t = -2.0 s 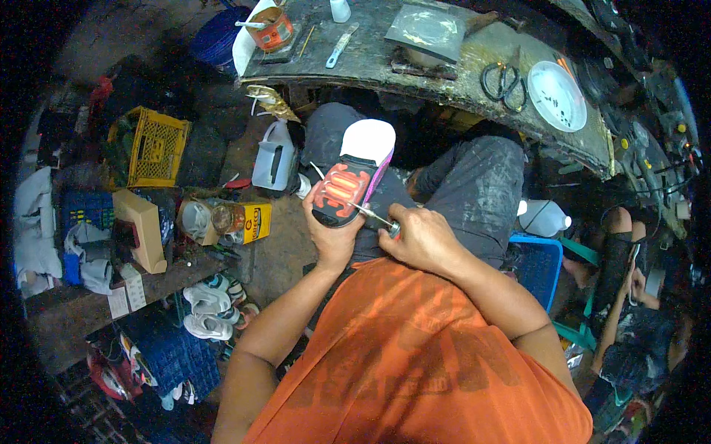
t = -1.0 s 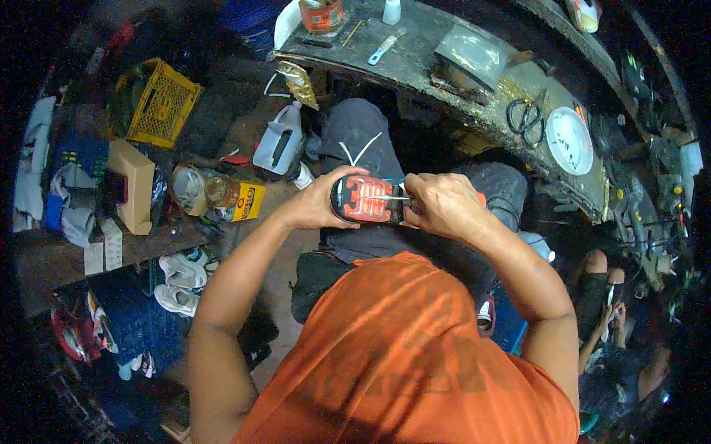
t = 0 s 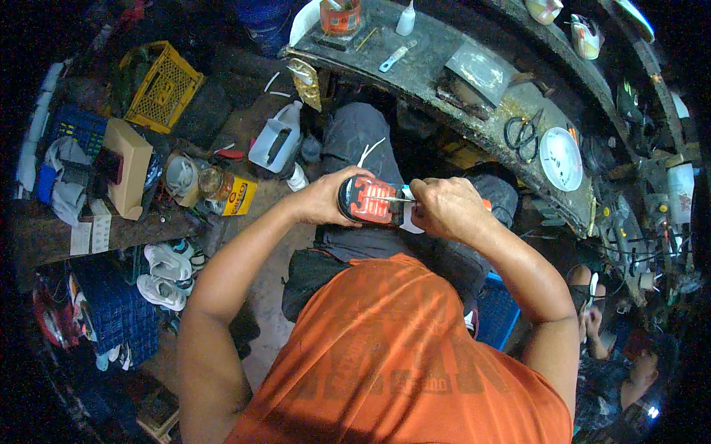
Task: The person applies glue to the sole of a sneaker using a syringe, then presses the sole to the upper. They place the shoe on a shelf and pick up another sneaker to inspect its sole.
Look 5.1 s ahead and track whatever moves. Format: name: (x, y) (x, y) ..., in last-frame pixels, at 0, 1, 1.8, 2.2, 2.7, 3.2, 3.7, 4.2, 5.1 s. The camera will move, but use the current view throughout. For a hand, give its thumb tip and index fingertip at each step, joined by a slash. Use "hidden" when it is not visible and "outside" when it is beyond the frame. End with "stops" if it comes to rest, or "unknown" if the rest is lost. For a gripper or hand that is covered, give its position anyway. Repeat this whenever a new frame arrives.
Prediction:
colorful sneaker with white, black and orange sole: (384, 202) (385, 199) (376, 192) (391, 183) (415, 235) (420, 232) (404, 224) (404, 232) (397, 228)
orange glue can with long thin nozzle: (417, 201) (405, 227) (428, 199) (473, 210) (504, 254) (504, 244) (498, 246) (481, 270) (466, 264)
left hand: (356, 225)/(371, 178) (357, 227)/(369, 176) (341, 213)/(358, 149) (394, 110)/(421, 137) (478, 211)/(473, 208) (484, 191)/(473, 196) (457, 162)/(431, 174) (478, 185)/(467, 218) (463, 177)/(457, 214)
right hand: (420, 210)/(425, 199) (405, 236)/(410, 224) (413, 207)/(422, 192) (453, 210)/(464, 204) (489, 250)/(499, 245) (498, 244)/(506, 235) (487, 247)/(496, 238) (468, 267)/(477, 266) (461, 263)/(468, 260)

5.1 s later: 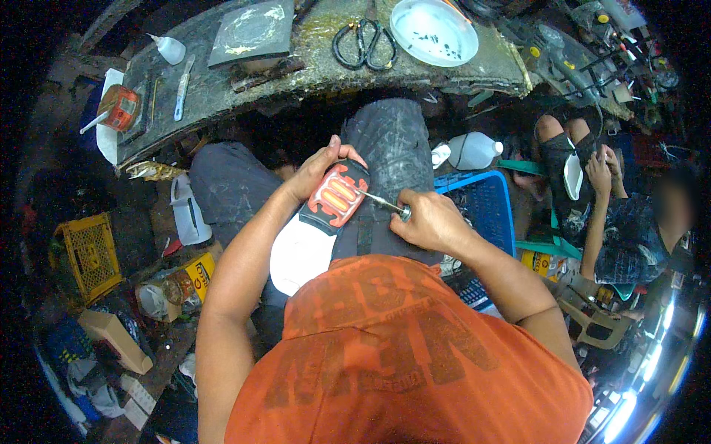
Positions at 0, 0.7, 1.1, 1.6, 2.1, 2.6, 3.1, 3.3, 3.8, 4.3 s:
colorful sneaker with white, black and orange sole: (320, 221) (319, 215) (318, 214) (315, 209) (316, 199) (318, 202) (318, 200) (318, 200) (319, 198) (325, 201)
orange glue can with long thin nozzle: (404, 213) (403, 211) (400, 202) (390, 217) (392, 176) (389, 180) (385, 194) (385, 195) (386, 193) (396, 188)
left hand: (334, 135)/(362, 170) (323, 128)/(359, 160) (320, 126)/(357, 157) (311, 119)/(350, 149) (300, 114)/(340, 135) (302, 115)/(346, 137) (299, 114)/(345, 136) (299, 114)/(345, 135) (306, 108)/(347, 135) (327, 112)/(352, 140)
right hand: (397, 218)/(406, 206) (392, 215)/(400, 202) (390, 208)/(399, 197) (381, 216)/(391, 203) (381, 180)/(390, 169) (378, 186)/(386, 173) (377, 198)/(386, 185) (376, 200)/(385, 187) (377, 197)/(385, 184) (389, 193)/(401, 184)

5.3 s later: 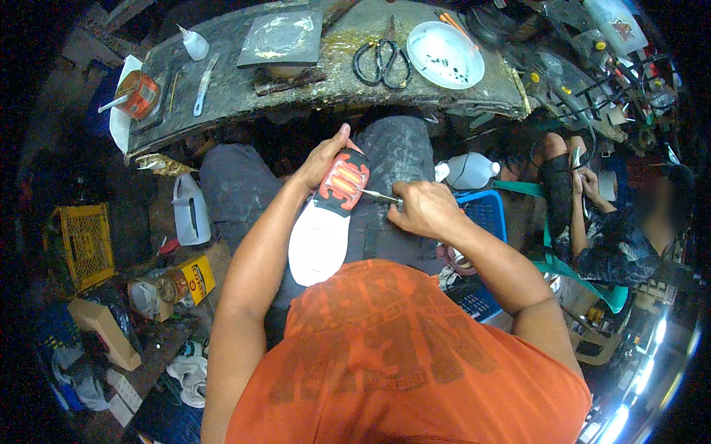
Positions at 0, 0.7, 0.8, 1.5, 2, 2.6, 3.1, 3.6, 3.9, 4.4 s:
colorful sneaker with white, black and orange sole: (330, 211) (336, 222) (337, 221) (339, 222) (339, 221) (319, 215) (282, 221) (285, 222) (285, 223) (289, 218)
orange glue can with long thin nozzle: (400, 202) (416, 176) (420, 169) (452, 127) (467, 142) (393, 233) (324, 207) (315, 196) (313, 199) (323, 225)
left hand: (344, 126)/(358, 156) (359, 136)/(378, 170) (360, 136)/(380, 172) (363, 137)/(383, 174) (362, 138)/(380, 170) (306, 245)/(265, 173) (291, 251)/(243, 209) (293, 249)/(249, 208) stops
right hand: (395, 208)/(403, 197) (408, 182)/(412, 168) (411, 176)/(414, 162) (413, 171)/(407, 153) (423, 183)/(419, 166) (371, 256)/(374, 233) (309, 242)/(319, 203) (319, 202)/(319, 190) (317, 206)/(317, 195) (324, 234)/(323, 221)

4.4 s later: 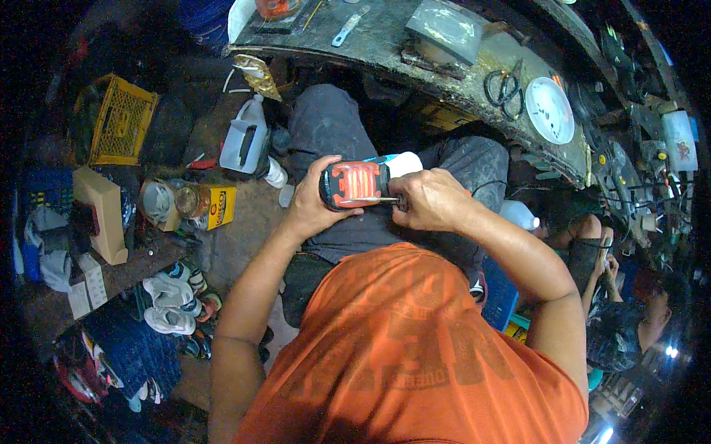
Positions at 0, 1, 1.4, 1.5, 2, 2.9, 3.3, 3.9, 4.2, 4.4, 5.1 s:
colorful sneaker with white, black and orange sole: (369, 181) (338, 159) (312, 150) (308, 153) (313, 154) (315, 144) (319, 144) (346, 158) (350, 190) (334, 190) (308, 181)
orange glue can with long thin nozzle: (401, 201) (404, 216) (393, 213) (396, 211) (386, 208) (378, 211) (378, 210) (428, 180) (400, 199) (382, 202) (386, 205)
left hand: (359, 215)/(335, 155) (339, 212)/(304, 167) (339, 209)/(283, 160) (337, 212)/(282, 162) (341, 214)/(294, 163) (358, 197)/(310, 156) (359, 196)/(311, 150) (256, 138)/(291, 95) (294, 110)/(307, 111) (288, 150)/(283, 131) (207, 186)/(288, 117)
right hand: (400, 209)/(402, 197) (384, 228)/(397, 213) (375, 225)/(387, 211) (378, 224)/(389, 210) (380, 217)/(391, 205) (365, 223)/(375, 215) (364, 219)/(371, 208) (409, 188)/(415, 171) (363, 190)/(369, 189) (350, 188)/(347, 179) (349, 151)/(339, 158)

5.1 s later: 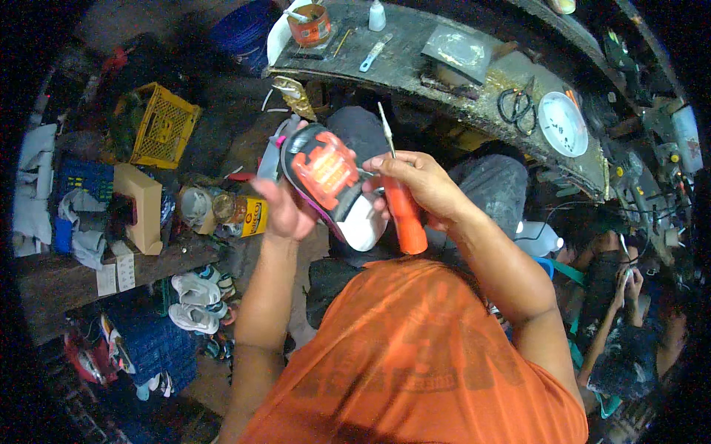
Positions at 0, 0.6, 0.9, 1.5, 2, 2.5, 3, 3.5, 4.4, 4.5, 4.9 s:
colorful sneaker with white, black and orange sole: (336, 186) (318, 190) (322, 193) (330, 194) (336, 193) (337, 193) (336, 194) (341, 216) (365, 266) stops
orange glue can with long thin nozzle: (404, 211) (399, 196) (395, 198) (403, 201) (392, 221) (395, 216) (398, 208) (441, 187) (496, 173) (499, 177) (505, 194)
left hand: (249, 182)/(321, 132) (245, 149)/(285, 137) (246, 156)/(292, 140) (246, 160)/(304, 140) (257, 160)/(310, 142) (257, 164)/(308, 143) (261, 162)/(313, 144) (359, 139)/(375, 165) (410, 218)/(412, 232) stops
right hand: (372, 162)/(364, 169) (384, 202)/(393, 186) (383, 202)/(390, 187) (386, 203)/(395, 191) (378, 223)/(388, 211) (381, 219)/(390, 206) (386, 211)/(394, 200) (430, 195)/(434, 178) (445, 218)/(446, 200) (446, 222)/(449, 203) (455, 237)/(457, 221)

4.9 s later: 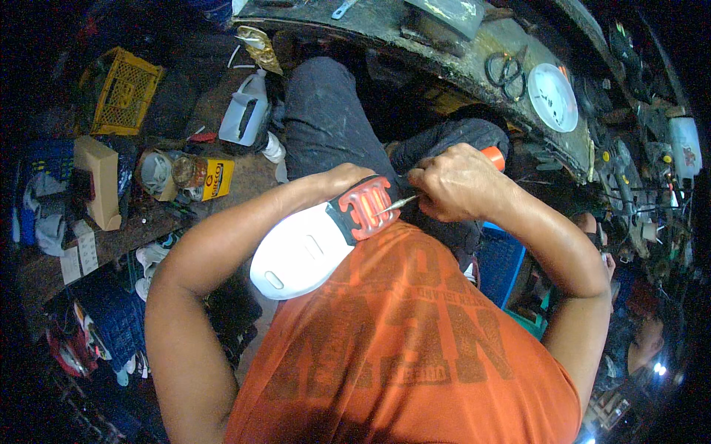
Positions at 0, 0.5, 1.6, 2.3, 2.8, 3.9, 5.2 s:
colorful sneaker with white, black and orange sole: (328, 230) (322, 229) (322, 192) (323, 194) (324, 191) (315, 173) (296, 138)
orange glue can with long thin nozzle: (487, 160) (466, 152) (406, 176) (390, 179) (391, 177) (427, 180) (357, 179)
left hand: (376, 178)/(384, 190) (374, 178)/(381, 192) (344, 113)/(354, 125) (347, 120)/(356, 136) (349, 121)/(359, 134) (324, 86)/(334, 107) (226, 95)/(259, 83)
right hand: (429, 202)/(432, 185) (414, 189)/(417, 173) (373, 181)/(396, 171) (363, 184)/(379, 172) (362, 181)/(380, 166) (400, 188)/(412, 145) (338, 190)/(357, 155)

